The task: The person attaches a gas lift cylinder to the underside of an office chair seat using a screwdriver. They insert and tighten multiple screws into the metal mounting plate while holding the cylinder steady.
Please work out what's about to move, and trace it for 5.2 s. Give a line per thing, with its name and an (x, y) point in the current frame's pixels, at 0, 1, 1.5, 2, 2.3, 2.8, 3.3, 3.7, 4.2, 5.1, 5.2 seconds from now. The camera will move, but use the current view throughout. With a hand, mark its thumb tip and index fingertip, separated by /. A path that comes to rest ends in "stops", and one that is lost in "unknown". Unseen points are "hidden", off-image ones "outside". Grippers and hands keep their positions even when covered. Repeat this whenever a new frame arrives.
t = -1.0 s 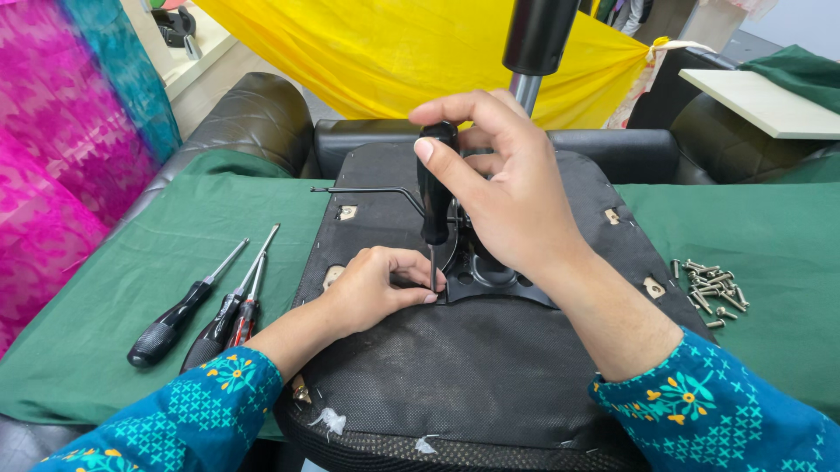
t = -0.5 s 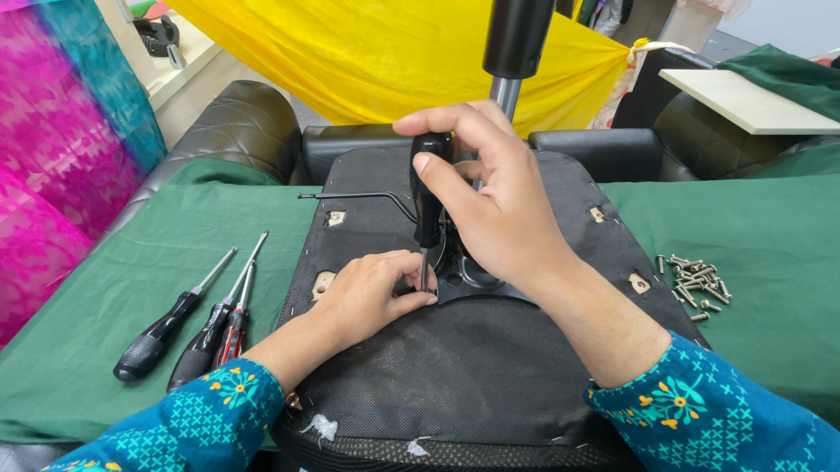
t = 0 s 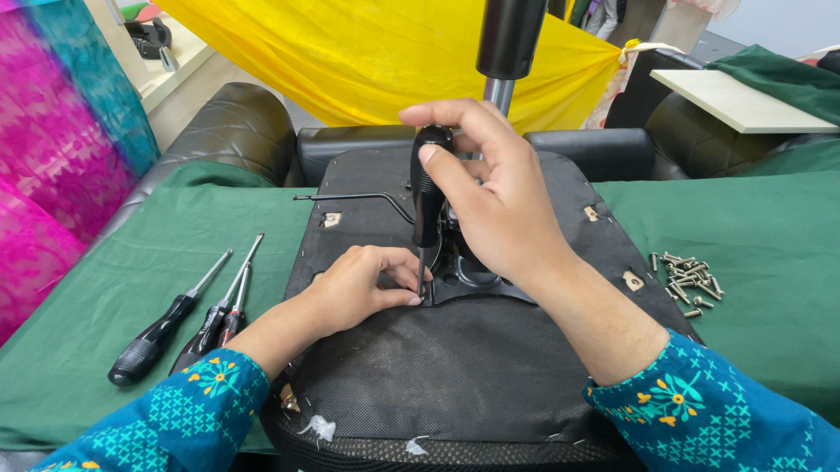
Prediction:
right hand: (422, 153)/(410, 122) (421, 159)/(410, 120) (425, 155)/(413, 121) (415, 158)/(419, 110) (422, 152)/(412, 113) (425, 148)/(423, 108) (428, 150)/(421, 115) (411, 159)/(409, 127) (416, 157)/(409, 118) (412, 156)/(412, 120) (410, 158)/(415, 127)

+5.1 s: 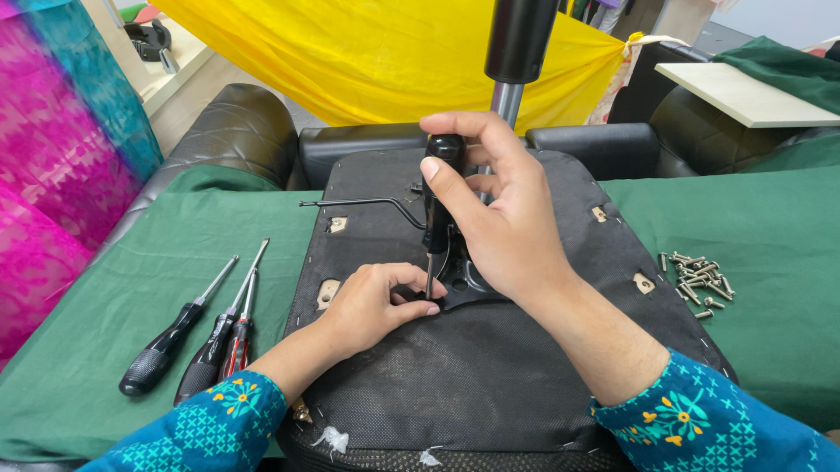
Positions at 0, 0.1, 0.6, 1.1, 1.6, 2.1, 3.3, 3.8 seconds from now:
black-handled screwdriver: (438, 215) (440, 216) (441, 214) (449, 207) (492, 208) (455, 266) (470, 262) (461, 275)
left hand: (432, 310)/(438, 294) (427, 308)/(439, 291) (431, 309)/(430, 293) (434, 312)/(434, 296) (438, 311)/(425, 301) (436, 308)/(431, 296) (436, 310)/(435, 298) (439, 309)/(422, 300)
right hand: (426, 166)/(425, 129) (424, 167)/(429, 136) (424, 163)/(425, 131) (456, 153)/(473, 94) (561, 168)/(577, 185) (507, 237)/(523, 256) (477, 290)/(465, 288) (464, 300)/(463, 307)

